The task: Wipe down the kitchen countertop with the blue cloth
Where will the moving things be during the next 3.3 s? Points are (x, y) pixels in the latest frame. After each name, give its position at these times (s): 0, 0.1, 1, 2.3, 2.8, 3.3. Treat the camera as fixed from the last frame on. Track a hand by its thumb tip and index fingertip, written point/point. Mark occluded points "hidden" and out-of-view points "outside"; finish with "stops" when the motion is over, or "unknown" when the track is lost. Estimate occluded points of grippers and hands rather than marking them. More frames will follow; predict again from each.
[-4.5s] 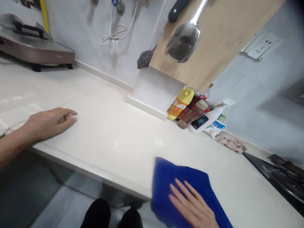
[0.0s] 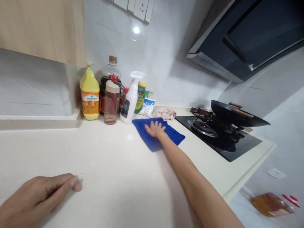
blue cloth: (157, 133) (155, 134) (150, 203) (149, 130) (173, 137) (189, 143)
right hand: (146, 125)/(153, 122) (142, 127)/(148, 122) (135, 211)/(130, 173) (139, 126)/(141, 121) (165, 132)/(166, 126) (180, 136)/(184, 133)

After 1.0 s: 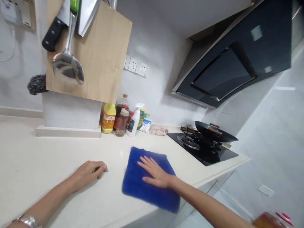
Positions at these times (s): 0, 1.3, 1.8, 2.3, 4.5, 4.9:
blue cloth: (150, 178) (148, 142) (166, 148) (178, 153) (112, 161) (94, 167)
right hand: (142, 181)/(138, 163) (141, 139)/(142, 135) (160, 144)/(161, 140) (171, 147)/(175, 145) (99, 157)/(105, 148) (77, 161)/(88, 151)

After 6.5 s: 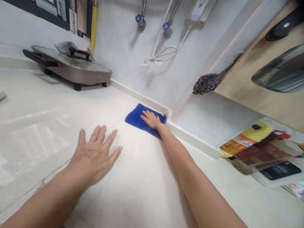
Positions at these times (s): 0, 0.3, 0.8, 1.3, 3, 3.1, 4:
blue cloth: (147, 120) (143, 125) (153, 173) (173, 218) (95, 130) (83, 122) (48, 138)
left hand: (119, 148)/(115, 131) (120, 146)/(114, 129) (140, 169)/(143, 146) (172, 207)/(156, 166) (119, 130)/(114, 119) (109, 120)/(103, 111) (94, 126)/(67, 117)
right hand: (141, 116)/(143, 111) (136, 121)/(139, 114) (135, 164)/(143, 144) (203, 222)/(196, 182) unknown

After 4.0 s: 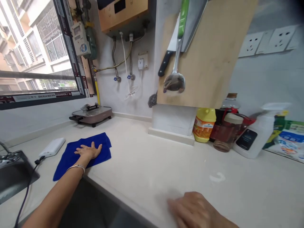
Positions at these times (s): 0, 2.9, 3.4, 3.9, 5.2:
blue cloth: (85, 153) (131, 129) (116, 129) (108, 138) (197, 200)
left hand: (102, 143)/(91, 143) (140, 126)/(138, 124) (126, 125)/(122, 123) (121, 133)/(115, 130) (214, 194)/(200, 173)

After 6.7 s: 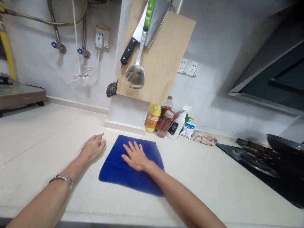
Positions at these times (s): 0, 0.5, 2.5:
blue cloth: (133, 163) (184, 189) hidden
left hand: (105, 140)/(105, 135) (96, 139)/(100, 136) (107, 149)/(112, 151)
right hand: (121, 156)/(124, 146) (171, 178)/(167, 163) unknown

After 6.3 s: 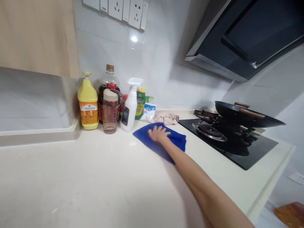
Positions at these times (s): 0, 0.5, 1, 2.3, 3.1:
blue cloth: (161, 139) (150, 144) (144, 183) outside (108, 181)
right hand: (150, 129)/(156, 126) (139, 140)/(138, 132) (126, 179)/(126, 159) outside (90, 170)/(93, 155)

